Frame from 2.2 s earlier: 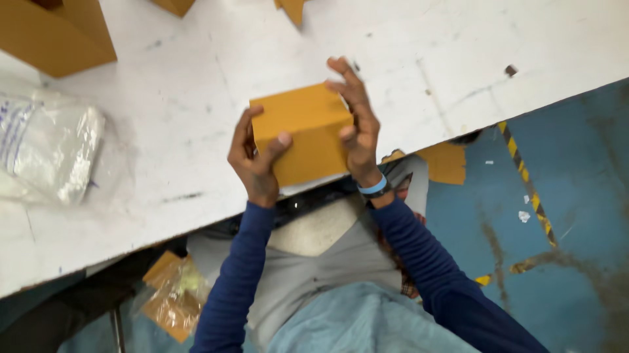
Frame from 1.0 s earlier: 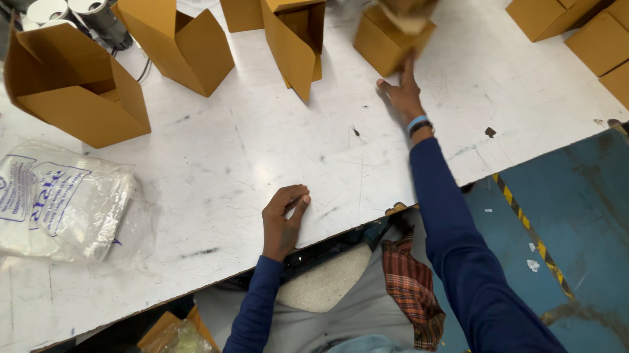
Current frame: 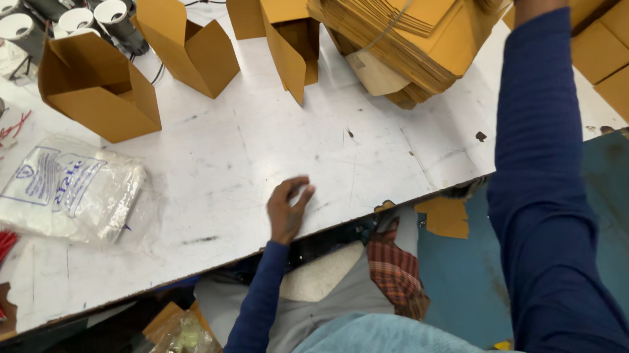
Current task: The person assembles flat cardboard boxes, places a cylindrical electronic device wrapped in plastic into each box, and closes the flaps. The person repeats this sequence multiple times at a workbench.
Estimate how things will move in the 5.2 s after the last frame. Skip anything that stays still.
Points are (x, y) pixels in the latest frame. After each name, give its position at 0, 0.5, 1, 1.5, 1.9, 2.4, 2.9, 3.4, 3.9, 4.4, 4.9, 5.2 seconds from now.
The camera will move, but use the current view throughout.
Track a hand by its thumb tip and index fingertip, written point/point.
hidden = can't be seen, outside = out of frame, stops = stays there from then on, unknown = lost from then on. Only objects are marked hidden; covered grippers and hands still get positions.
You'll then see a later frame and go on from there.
tied bundle of flat cardboard boxes: (408, 41) (449, 88) (556, 129) (525, 105) (485, 112) (480, 124) (487, 110) (508, 116) (457, 122) stops
brown cardboard box with flaps: (293, 45) (293, 45) (293, 45) (293, 45) (293, 45) (293, 45) (293, 45) (293, 45) (289, 65) (203, 151) (241, 157) (232, 175)
left hand: (314, 187)/(307, 176) (369, 134)/(353, 126) (522, 186)/(476, 156) (489, 156)/(483, 145) (358, 140)/(400, 138) (387, 143)/(370, 136) (404, 117)/(395, 103) (416, 140)/(394, 98) (241, 213)/(231, 197) (181, 177)/(149, 154) (189, 176)/(185, 166) (171, 222)/(181, 190)
right hand: (494, 18)/(504, 12) (574, 47)/(584, 43) (616, 84)/(626, 84) (558, 72)/(568, 70) (506, 152)/(521, 149) (469, 180)/(480, 179) (452, 160)/(489, 151) (414, 149)/(467, 137) (276, 70)/(285, 59) (228, 107)/(222, 92) (290, 157)/(283, 154) (292, 175)/(284, 144)

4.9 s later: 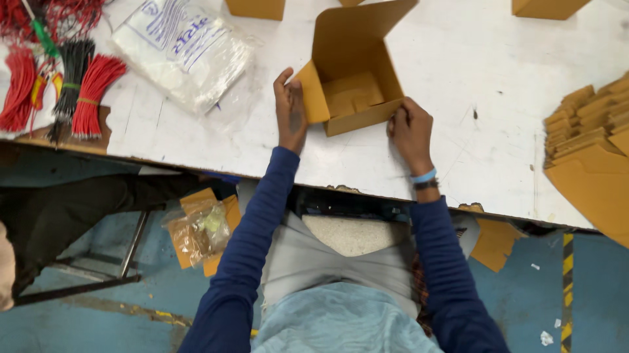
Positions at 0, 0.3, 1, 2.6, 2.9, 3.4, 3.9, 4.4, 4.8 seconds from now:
brown cardboard box with flaps: (354, 83) (343, 99) (360, 83) (345, 121) (338, 109) (344, 104) (366, 100) (371, 103) (371, 103)
white and grey cylindrical downlight with wired driver: hidden hidden hidden hidden outside (425, 148) (426, 141) (446, 134) (446, 136)
white and grey cylindrical downlight with wired driver: hidden hidden outside (461, 50) stops
left hand: (293, 79)/(288, 67) (261, 119)/(276, 90) (258, 110)/(274, 99) (331, 160)/(318, 130) (332, 149)/(318, 127) (330, 150)/(314, 129) (323, 148)/(307, 114) (211, 57)/(211, 39) (240, 82)/(240, 79)
right hand: (398, 106)/(391, 100) (393, 127)/(402, 89) outside unknown

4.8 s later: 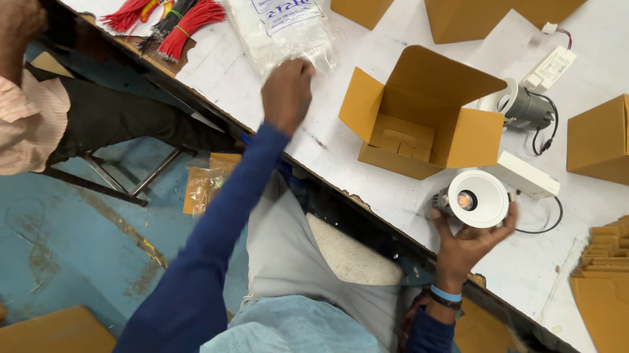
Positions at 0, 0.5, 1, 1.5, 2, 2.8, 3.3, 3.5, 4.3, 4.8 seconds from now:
small clear plastic bag: (307, 61) (417, 209) (412, 247) (380, 185) (387, 237) (381, 253) (407, 275) (458, 250) (443, 217) (456, 228)
left hand: (308, 70)/(309, 69) (380, 208)/(380, 190) (375, 222)/(383, 219) (350, 212)/(358, 211) (309, 226)/(341, 249) (395, 242)/(407, 253) (412, 247)/(415, 248) (462, 229)/(454, 220) (437, 188)/(437, 182) (452, 197)/(446, 191)
right hand: (435, 213)/(507, 205) (426, 231)/(431, 231) (437, 255)/(465, 233) (418, 269)/(424, 236) (417, 261)/(406, 253) (459, 262)/(446, 261) (459, 275)/(448, 275) (525, 221)/(523, 225) (507, 201)/(504, 203) (503, 232)/(505, 225)

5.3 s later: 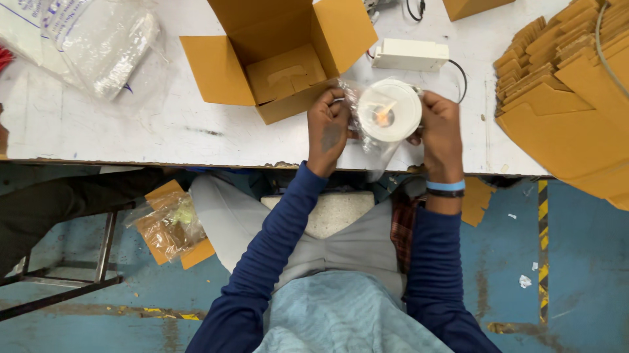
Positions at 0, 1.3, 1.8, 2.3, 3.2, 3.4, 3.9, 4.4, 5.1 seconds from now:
brown cardboard box with flaps: (281, 65) (281, 65) (309, 75) (312, 81) (315, 77) (311, 74) (310, 70) (314, 81) (315, 80)
white and grey cylindrical downlight with wired driver: (388, 111) (411, 98) (303, 73) (314, 99) (336, 95) (335, 94) (324, 98) (313, 102) (296, 103)
small clear plastic bag: (379, 126) (407, 107) (303, 71) (317, 93) (339, 95) (338, 96) (325, 99) (311, 102) (296, 105)
left hand: (351, 100)/(355, 95) (339, 131)/(336, 108) (283, 119)/(278, 108) (314, 120)/(296, 86) (346, 113)/(319, 87) (346, 114)/(320, 92) (344, 118)/(324, 101) (262, 58)/(248, 47) (265, 65)/(242, 42)
right hand: (412, 101)/(401, 101) (386, 131)/(433, 90) (319, 97)/(303, 27) (416, 39)/(411, 34) (349, 69)/(339, 37) (329, 58)/(315, 43) (322, 81)/(308, 66) (330, 67)/(320, 59) (298, 82)/(285, 48)

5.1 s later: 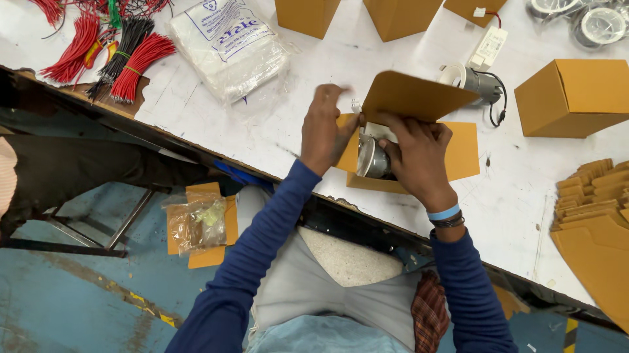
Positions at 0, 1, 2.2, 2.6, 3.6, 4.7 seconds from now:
brown cardboard box with flaps: (398, 145) (398, 145) (403, 151) (407, 151) (400, 151) (403, 159)
white and grey cylindrical downlight with wired driver: (374, 158) (375, 162) (386, 162) (411, 170) hidden hidden
small clear plastic bag: (374, 159) (374, 163) (385, 162) (413, 169) hidden hidden
left hand: (359, 120)/(349, 98) (363, 138)/(366, 106) (371, 123)/(381, 89) (404, 157)/(391, 95) (389, 187)/(404, 174) (388, 192)/(383, 119)
right hand: (381, 142)/(383, 113) (385, 152)/(368, 142) (379, 156)/(380, 134) (486, 147)/(488, 139) (431, 172)/(437, 165) (391, 206)/(430, 188)

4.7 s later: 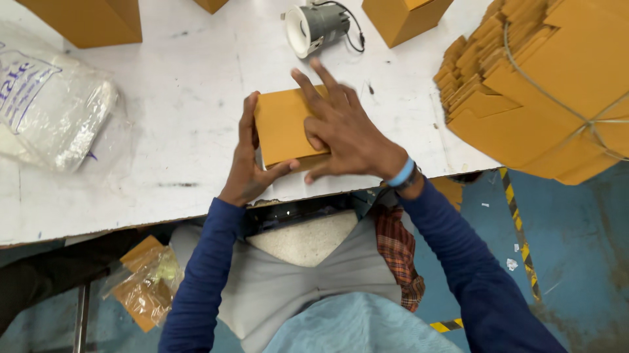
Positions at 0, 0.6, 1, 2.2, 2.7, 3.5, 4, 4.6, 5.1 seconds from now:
brown cardboard box with flaps: (293, 127) hidden hidden outside outside outside hidden hidden hidden
white and grey cylindrical downlight with wired driver: (314, 29) (314, 29) (314, 29) (314, 29) (314, 29) (268, 67) (258, 144) (248, 132) (249, 134)
left hand: (296, 167)/(250, 99) (273, 133)/(263, 108) (280, 132)/(277, 118) (279, 134)/(278, 123) (282, 135)/(280, 123) (283, 138)/(213, 102) (224, 156)/(216, 135) (54, 81)/(39, 60) (76, 86)/(67, 68)

